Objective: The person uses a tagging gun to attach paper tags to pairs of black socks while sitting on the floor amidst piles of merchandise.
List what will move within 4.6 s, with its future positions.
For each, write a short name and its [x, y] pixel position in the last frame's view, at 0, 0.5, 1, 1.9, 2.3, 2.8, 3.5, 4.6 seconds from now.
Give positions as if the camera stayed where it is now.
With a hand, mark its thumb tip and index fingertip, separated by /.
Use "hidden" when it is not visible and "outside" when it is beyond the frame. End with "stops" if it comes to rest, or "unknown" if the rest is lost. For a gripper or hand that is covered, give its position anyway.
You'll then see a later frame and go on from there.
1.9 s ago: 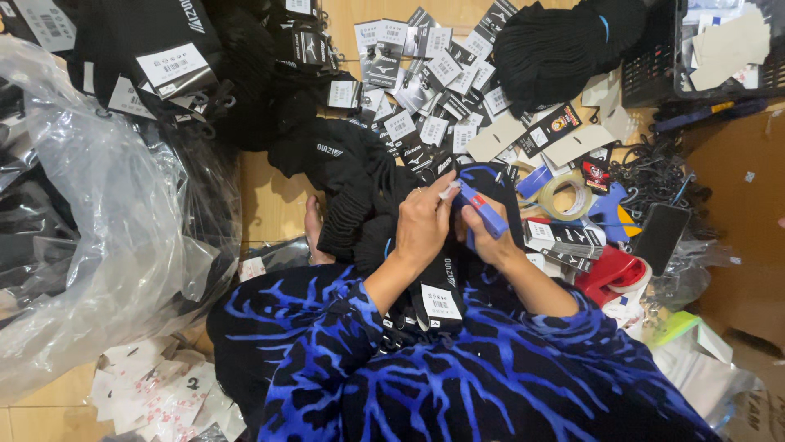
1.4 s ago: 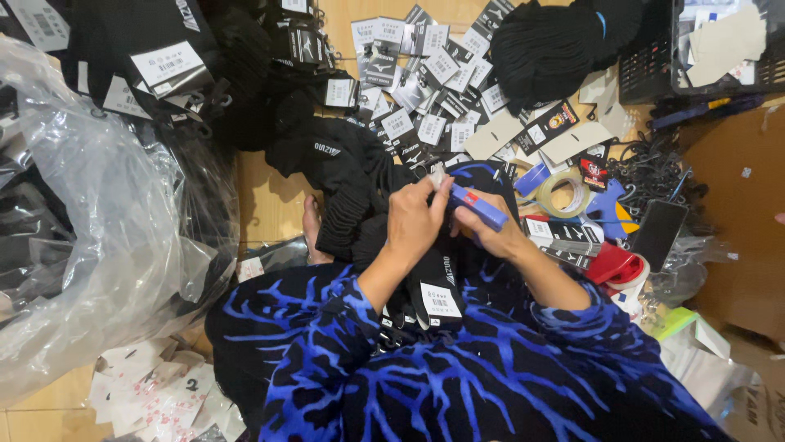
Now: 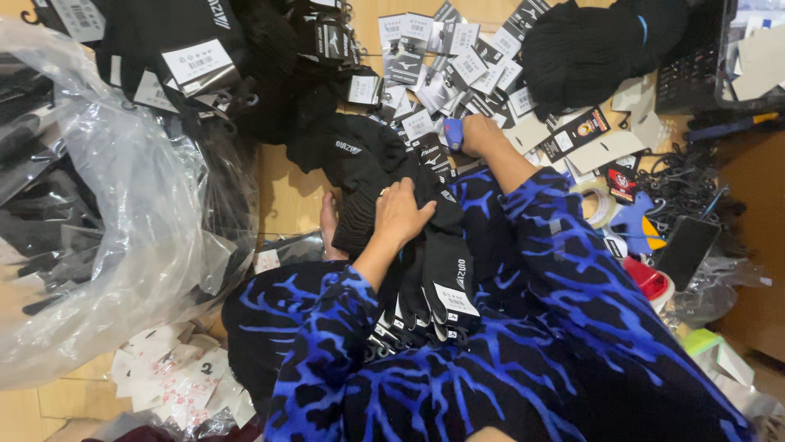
blue tagging gun: [453, 131] [579, 101] [610, 167] [528, 216] [532, 205] [500, 226] [494, 224] [494, 223]
pair of black socks: [423, 190] [430, 200] [485, 194] [458, 210] [462, 213] [437, 211] [448, 234] [426, 212]
black and white paper tag: hidden [535, 120] [543, 180] [478, 203] [476, 218] [449, 173] [457, 175] hidden
left hand: [434, 205]/[412, 194] [415, 168]/[411, 168] [464, 176]/[457, 167] [460, 215]/[446, 187] [462, 212]/[444, 182] [436, 184]/[434, 183] [466, 205]/[466, 191] [467, 205]/[462, 195]
right hand: [467, 145]/[467, 133] [551, 111]/[557, 108] [550, 173]/[556, 160] [483, 214]/[495, 193] [489, 216]/[494, 195] [472, 230]/[486, 225] [461, 231]/[482, 227] [465, 235]/[475, 238]

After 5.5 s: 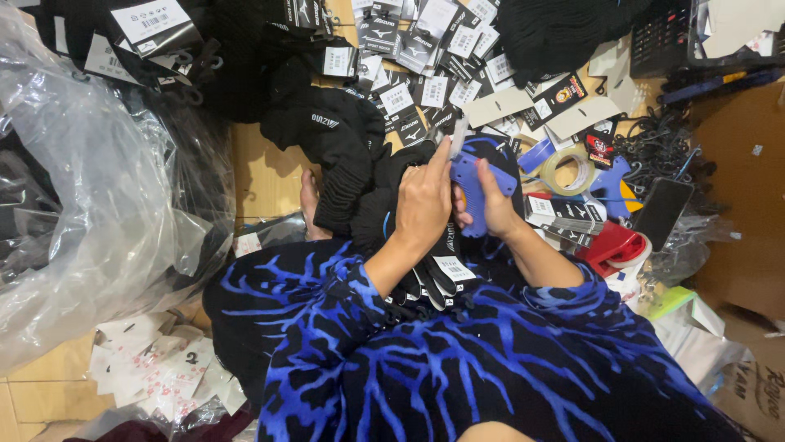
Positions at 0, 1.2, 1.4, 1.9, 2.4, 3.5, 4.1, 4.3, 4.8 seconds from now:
blue tagging gun: [477, 180] [582, 103] [548, 151] [532, 145] [496, 151] [475, 160] [478, 171] [486, 168] [487, 171]
pair of black socks: [399, 178] [431, 231] stops
pair of black socks: hidden [414, 157] [410, 166] [426, 128] [424, 151] [422, 167] [434, 139] stops
black and white paper tag: hidden [517, 108] [499, 159] [501, 159] [446, 135] [427, 123] [438, 129] stops
left hand: [448, 165]/[449, 138] [404, 140]/[385, 121] [406, 133]/[371, 127] [444, 112]/[431, 103] [462, 152]/[419, 82] [422, 144]/[419, 127] [445, 159]/[454, 143] [445, 156]/[457, 131] [449, 159]/[451, 135]
right hand: [484, 161]/[456, 197] [546, 107]/[530, 102] [505, 165]/[516, 157] [507, 144]/[517, 137] [453, 155]/[468, 127] [450, 163]/[464, 166] [448, 172]/[461, 182] [459, 163]/[458, 186] [456, 169]/[461, 198]

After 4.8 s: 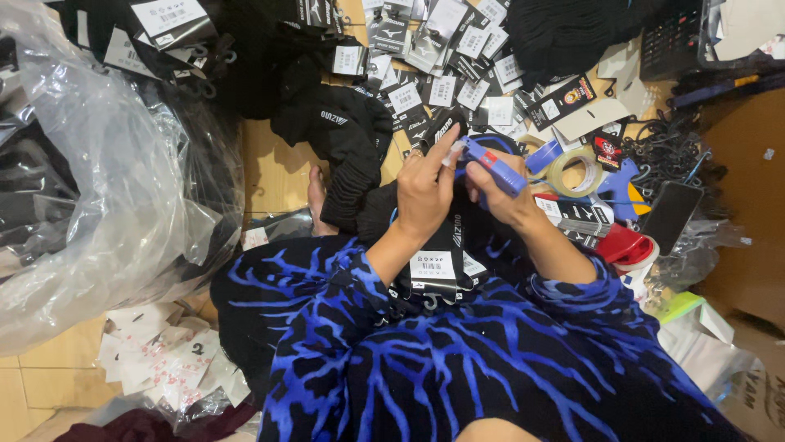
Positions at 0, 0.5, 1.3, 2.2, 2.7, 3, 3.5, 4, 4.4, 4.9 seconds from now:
blue tagging gun: [494, 166] [552, 151] [553, 127] [574, 123] [551, 110] [447, 92] [403, 109] [412, 100] [461, 81] [529, 100]
stack of tagged black socks: [427, 264] [427, 264] [417, 257] [214, 80] [180, 39] [165, 21] [171, 33] [171, 33] [171, 33] hidden
stack of untagged black socks: [343, 147] [343, 147] [343, 147] [343, 147] [343, 147] [343, 147] [343, 147] [351, 148] [367, 234] [347, 208]
pair of black socks: [442, 135] [436, 161] [440, 212] hidden hidden hidden hidden hidden hidden hidden
pair of black socks: hidden hidden hidden hidden hidden hidden hidden hidden [384, 211] [409, 200]
black and white paper tag: [443, 128] [425, 135] [463, 219] hidden hidden hidden hidden hidden hidden hidden
black and white paper tag: hidden hidden hidden hidden hidden hidden hidden hidden [446, 69] [486, 109]
left hand: [456, 153]/[459, 129] [418, 144]/[385, 99] [441, 209]/[460, 193] [129, 69]/[94, 41] unknown
right hand: [463, 163]/[468, 193] [506, 162]/[512, 174] [502, 128]/[505, 119] [536, 124]/[542, 116] [516, 116]/[521, 109] [436, 108]/[442, 103] [411, 125]/[412, 111] [417, 116]/[420, 103] [436, 85]/[442, 82] [493, 107]/[502, 91]

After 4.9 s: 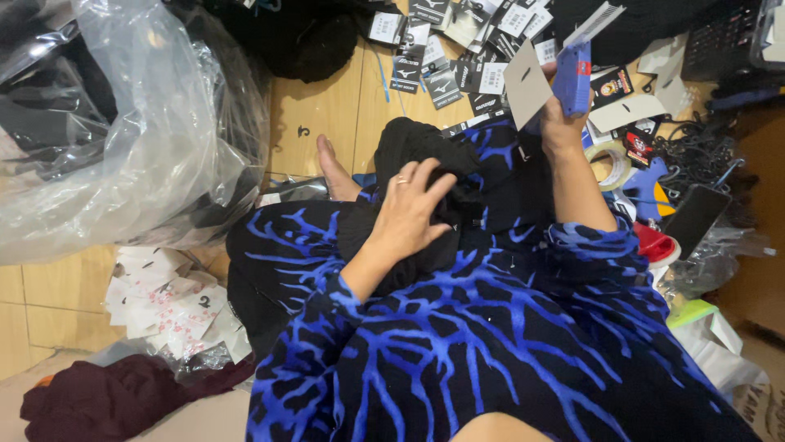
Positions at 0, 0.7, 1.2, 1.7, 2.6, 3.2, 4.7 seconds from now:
blue tagging gun: [573, 77] [577, 170] [522, 153] [536, 159] [476, 166] [478, 170] [512, 90]
pair of black socks: [439, 166] [472, 159] [460, 165] [448, 168] [427, 163] [425, 169] [404, 231]
black and white paper tag: [526, 83] [516, 180] [482, 145] [463, 171] [440, 125] [444, 128] [383, 278]
left hand: [445, 226]/[450, 178] [465, 152]/[468, 126] [464, 180]/[467, 149] [447, 172]/[449, 168] [423, 151]/[427, 146] [427, 156]/[430, 154] [394, 155]/[383, 153]
right hand: [535, 81]/[545, 67] [517, 155]/[526, 150] [476, 175]/[494, 136] [488, 151]/[497, 141] [452, 167]/[471, 178] [444, 171]/[465, 184] [505, 108]/[518, 98]

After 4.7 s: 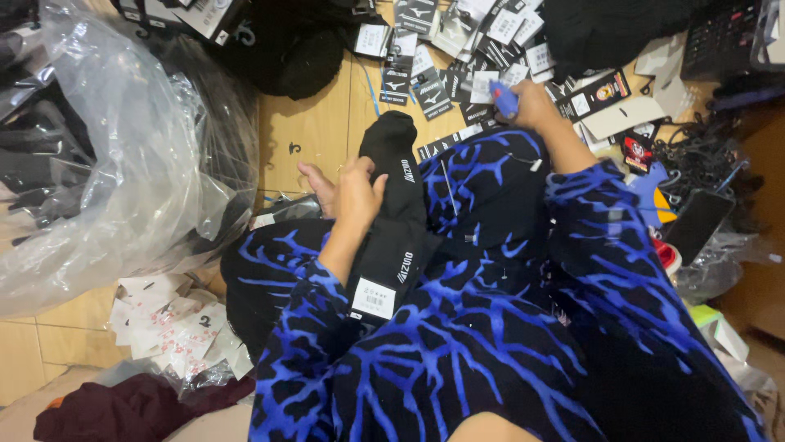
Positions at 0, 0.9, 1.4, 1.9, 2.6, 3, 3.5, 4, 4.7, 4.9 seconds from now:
blue tagging gun: [504, 99] [575, 112] [473, 164] [445, 194] [446, 188] [442, 194] [451, 181] [451, 67] [513, 38] [473, 136]
pair of black socks: [392, 160] [436, 160] [411, 183] [390, 172] [407, 197] [405, 195] [407, 194] [395, 242] stops
pair of black socks: hidden hidden hidden hidden hidden hidden hidden [387, 157] [403, 151] [410, 164]
black and white paper tag: [485, 88] [499, 126] [426, 184] [388, 148] [403, 150] [400, 153] [398, 149] [380, 289] stops
black and white paper tag: hidden hidden hidden hidden hidden hidden hidden hidden [482, 64] [432, 134]
left hand: [384, 177]/[373, 175] [444, 165]/[439, 141] [416, 185]/[404, 158] [382, 161]/[384, 154] [405, 181]/[399, 151] [411, 174]/[407, 155] [399, 171]/[399, 145] [381, 163]/[368, 164] [403, 147]/[400, 121] [417, 162]/[411, 147]
right hand: [498, 118]/[511, 107] [509, 111]/[516, 99] [433, 185]/[443, 156] [421, 198]/[438, 196] [416, 199]/[430, 211] [418, 207]/[437, 203] [427, 183]/[432, 206] [444, 89]/[450, 79] [478, 52]/[477, 43] [434, 131]/[437, 119]

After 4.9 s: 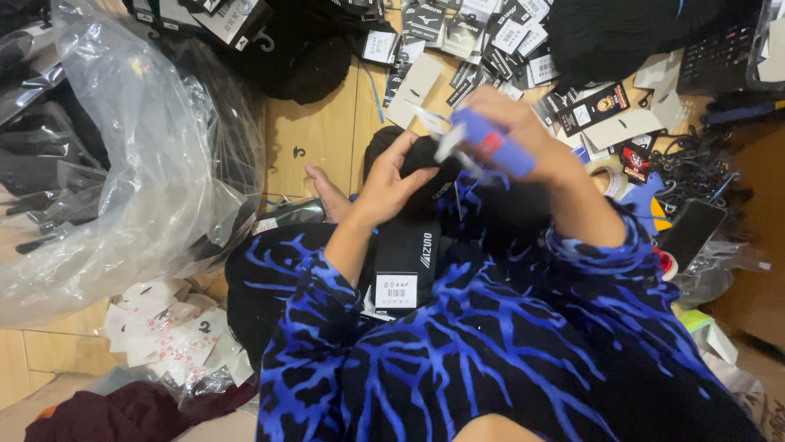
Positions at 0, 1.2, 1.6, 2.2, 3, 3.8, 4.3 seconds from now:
blue tagging gun: [493, 144] [444, 181] [446, 184] [479, 180] [494, 75] [503, 71] [605, 123]
stack of untagged black socks: [384, 145] [384, 145] [384, 145] [384, 145] [384, 145] [447, 203] [445, 203]
pair of black socks: [426, 169] [409, 178] [414, 194] [418, 195] [415, 289] stops
pair of black socks: hidden hidden hidden hidden [398, 160] [445, 171] [446, 172]
black and white paper tag: [451, 141] [414, 147] [406, 147] [421, 172] [387, 322] stops
black and white paper tag: hidden hidden hidden hidden hidden [478, 73] [548, 134]
left hand: [434, 168]/[428, 153] [402, 172]/[402, 157] [412, 171]/[419, 154] [400, 172]/[382, 133] [345, 165]/[373, 204] [428, 202]/[413, 184] [426, 197]/[423, 203]
right hand: [454, 138]/[457, 127] [423, 187]/[438, 191] [417, 191]/[436, 202] [465, 204]/[481, 208] [467, 103]/[475, 95] [499, 90]/[501, 82] [556, 130]/[565, 114]

